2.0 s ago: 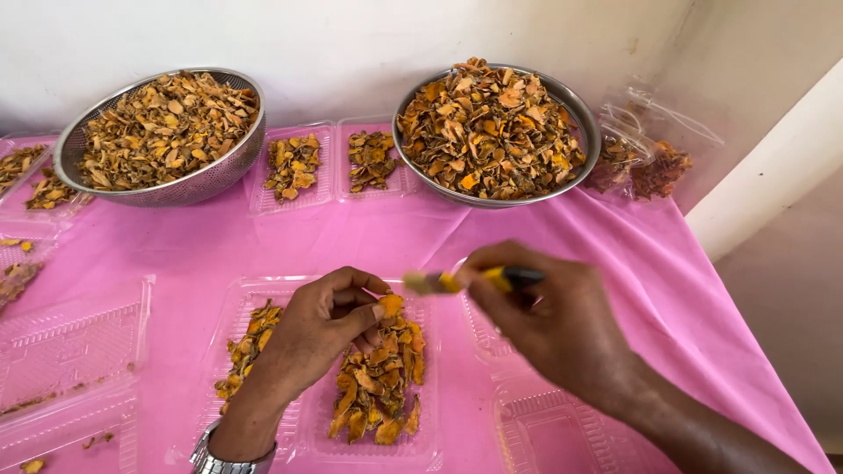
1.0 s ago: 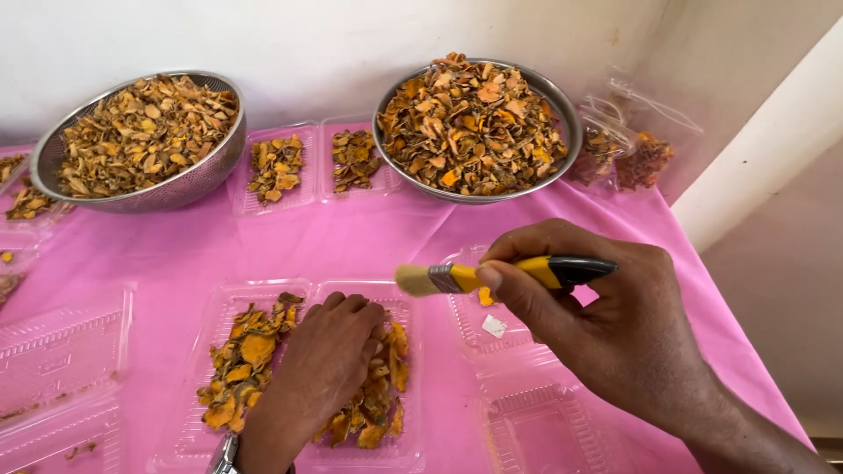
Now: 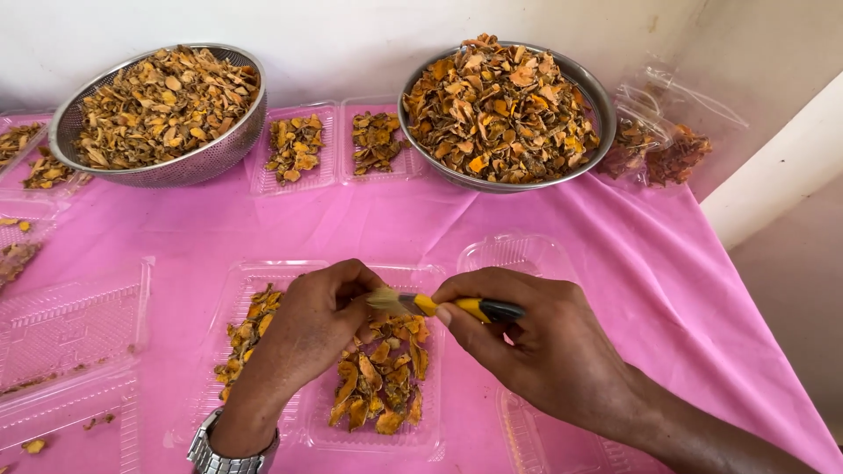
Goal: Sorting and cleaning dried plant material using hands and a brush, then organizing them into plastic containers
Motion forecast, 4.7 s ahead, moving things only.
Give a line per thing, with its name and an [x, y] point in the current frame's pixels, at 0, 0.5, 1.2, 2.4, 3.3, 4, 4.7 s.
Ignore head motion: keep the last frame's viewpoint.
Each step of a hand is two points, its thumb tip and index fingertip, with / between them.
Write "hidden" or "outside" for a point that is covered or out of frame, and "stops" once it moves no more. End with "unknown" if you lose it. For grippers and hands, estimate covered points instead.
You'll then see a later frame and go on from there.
yellow and black paintbrush: [445, 307] [480, 274] [588, 229] [471, 291] [586, 238] [588, 246] [487, 309]
pale orange dried slice: [375, 302] [383, 294] [516, 308] stops
small yellow-brown dried piece: hidden hidden hidden [390, 289] [485, 294] [566, 336] [566, 336]
left hand: [362, 303]/[386, 305] [378, 295]/[385, 300] [432, 311]/[436, 302] [388, 289]/[405, 276] [477, 289]/[491, 291] [392, 338]/[401, 344] [387, 320]/[410, 317]
right hand: [443, 314]/[437, 301] [474, 276]/[469, 265] [572, 222]/[568, 219] [463, 295]/[457, 300] [574, 227]/[570, 226] [577, 240]/[567, 241] [475, 314]/[473, 315]

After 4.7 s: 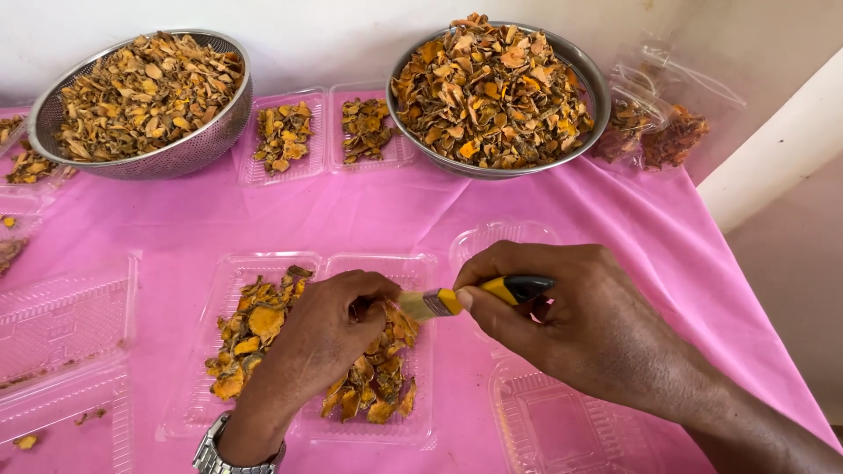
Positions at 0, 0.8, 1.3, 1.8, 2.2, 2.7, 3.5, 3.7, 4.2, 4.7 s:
yellow and black paintbrush: [477, 295] [486, 263] [586, 209] [633, 196] [602, 214] [517, 276] [457, 308] [475, 288] [610, 220] [643, 220]
long thin dried slice: [391, 304] [397, 289] [438, 281] [533, 299] stops
narrow orange dried slice: hidden hidden hidden hidden hidden hidden [393, 288] [386, 286] [475, 288] [534, 309]
left hand: [379, 308]/[403, 305] [372, 295]/[384, 289] [418, 289]/[428, 278] [397, 317]/[414, 314] [364, 336]/[405, 323] [381, 306]/[390, 301] [383, 293]/[394, 286] [376, 288]/[390, 283] [466, 286]/[475, 295] [394, 309]/[405, 296]
right hand: [464, 301]/[462, 302] [476, 262]/[467, 261] [574, 200]/[574, 191] [623, 182]/[614, 183] [592, 199]/[581, 204] [500, 284]/[491, 281] [450, 311]/[441, 302] [463, 296]/[458, 282] [590, 207]/[590, 214] [628, 211]/[617, 199]

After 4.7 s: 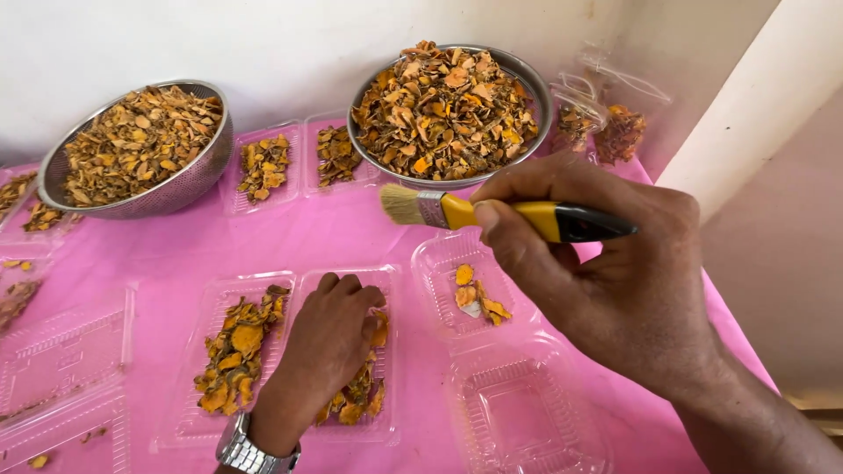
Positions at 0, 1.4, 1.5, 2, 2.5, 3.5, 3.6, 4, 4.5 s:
yellow and black paintbrush: [506, 216] [424, 272] [440, 251] [494, 225] [486, 235] [428, 265] [424, 256] [491, 216] [546, 196]
curled orange dried slice: hidden [349, 302] [352, 301] [493, 313] [493, 313] [493, 313] [493, 313] [493, 313] hidden
flat bright orange dried slice: [369, 335] [369, 335] [369, 335] hidden hidden [357, 299] [361, 302] [408, 294] [483, 299]
left hand: [368, 318]/[380, 305] [344, 308]/[337, 312] [351, 309]/[343, 311] [449, 286]/[446, 271] [376, 341]/[382, 331] [351, 296]/[347, 297] [354, 300]/[352, 300] [405, 290]/[409, 287] [330, 299]/[336, 284]
right hand: [489, 210]/[486, 200] [414, 274]/[414, 282] [428, 254]/[423, 251] [481, 215]/[479, 214] [469, 226]/[465, 230] [422, 277]/[411, 262] [413, 260]/[409, 251] [473, 204]/[478, 202] [515, 183]/[515, 180]

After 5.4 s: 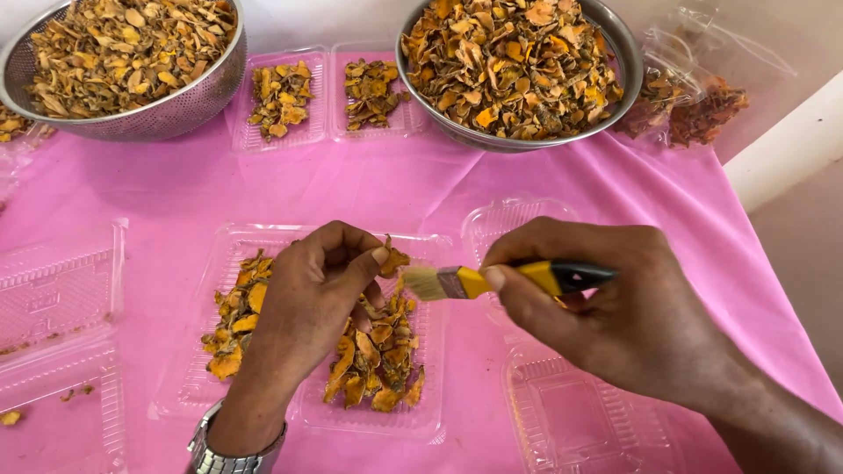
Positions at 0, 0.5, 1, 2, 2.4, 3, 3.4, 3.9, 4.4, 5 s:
yellow and black paintbrush: [507, 278] [498, 273] [625, 200] [544, 268] [497, 299] [505, 284] [761, 205] [754, 198] [616, 241] [495, 293]
ragged brown-orange dried slice: [391, 259] [390, 261] [443, 273] hidden hidden hidden [539, 291] stops
thin orange dried chip: hidden hidden hidden [391, 286] [387, 273] [408, 271] [534, 270] stops
dark brown dried slice: hidden hidden hidden hidden hidden hidden hidden hidden [422, 288] [385, 260]
left hand: [388, 252]/[390, 263] [381, 253]/[386, 250] [436, 271]/[443, 265] [385, 280]/[383, 295] [376, 250]/[374, 269] [391, 266]/[388, 278] [510, 279]/[500, 294] [372, 287]/[376, 286] [382, 285]/[382, 294] [366, 245]/[369, 261]
right hand: [489, 279]/[482, 282] [481, 278]/[478, 278] [606, 186]/[600, 179] [521, 276]/[517, 279] [480, 302]/[477, 310] [495, 286]/[487, 291] [732, 183]/[713, 182] [718, 186]/[721, 169] [585, 245]/[578, 249] [484, 303]/[466, 298]

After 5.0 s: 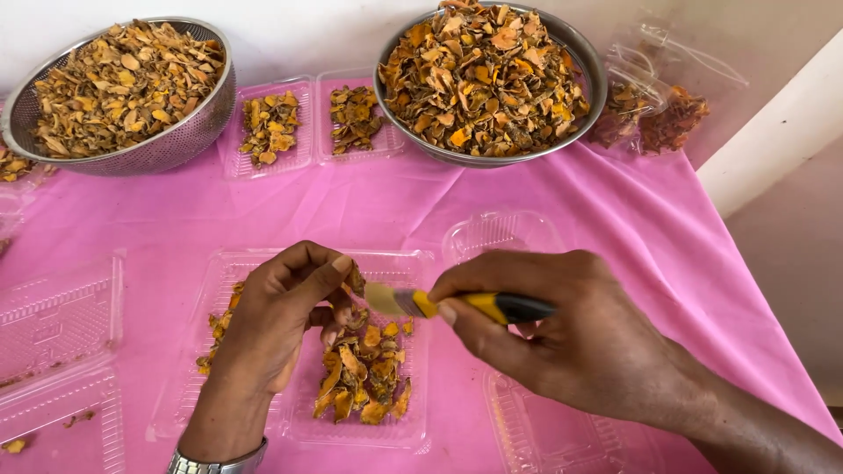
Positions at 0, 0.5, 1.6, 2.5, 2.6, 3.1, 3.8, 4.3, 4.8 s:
yellow and black paintbrush: [457, 304] [460, 303] [584, 231] [469, 298] [462, 301] [441, 300] [466, 269] [615, 197] [584, 222]
dark brown dried slice: [353, 278] [374, 266] [545, 309] hidden hidden hidden hidden hidden hidden
small golden dried chip: hidden hidden hidden [374, 322] [372, 319] [355, 305] [371, 293] hidden hidden
left hand: [348, 263]/[352, 278] [353, 270]/[367, 276] [356, 341]/[367, 339] [368, 328]/[373, 326] [368, 330]/[379, 322] [361, 312]/[368, 295] [361, 296]/[365, 291] [480, 263]/[483, 270] [362, 355]/[367, 343]
right hand: [446, 315]/[431, 310] [452, 315]/[433, 300] [558, 227]/[541, 222] [464, 309]/[450, 300] [452, 313]/[435, 304] [435, 317]/[418, 299] [461, 285]/[435, 260] [609, 196]/[576, 171] [569, 221]/[543, 208]

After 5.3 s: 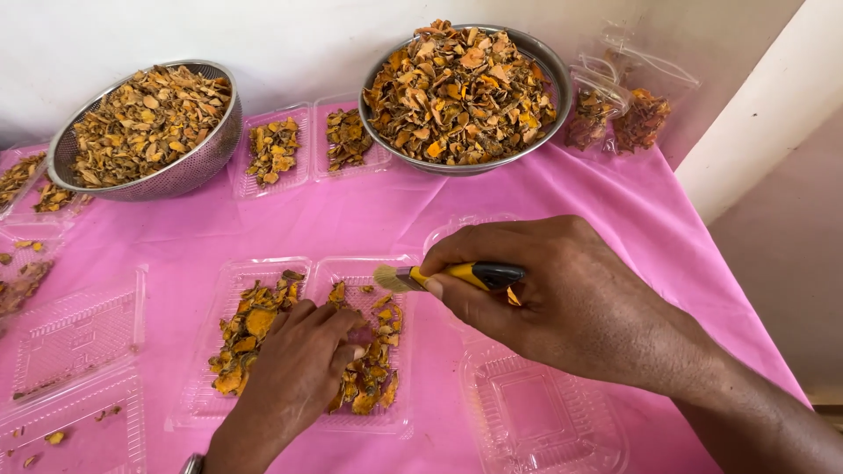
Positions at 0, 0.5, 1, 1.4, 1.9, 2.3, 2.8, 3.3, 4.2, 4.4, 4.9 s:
yellow and black paintbrush: [449, 276] [442, 288] [437, 290] [431, 294] [422, 273] [410, 286] [426, 264] [464, 232] [512, 223] [506, 230] [451, 266]
small tan dried slice: hidden hidden hidden [361, 323] [351, 263] [349, 273] [363, 286] [385, 284] hidden hidden hidden
left hand: [351, 346]/[364, 338] [367, 354]/[364, 348] [355, 355]/[375, 330] [344, 324]/[364, 318] [344, 269]/[341, 258] [340, 280]/[340, 267] [349, 288]/[351, 277] [377, 293]/[381, 279] [373, 358]/[373, 338] [369, 355]/[386, 334] [367, 304]/[361, 289]
right hand: [435, 288]/[423, 275] [429, 302]/[421, 292] [424, 303]/[417, 292] [422, 310]/[411, 294] [411, 278]/[407, 272] [401, 296]/[393, 284] [412, 272]/[401, 262] [450, 237]/[438, 230] [486, 215]/[473, 223] [484, 226]/[471, 230] [436, 273]/[420, 265]

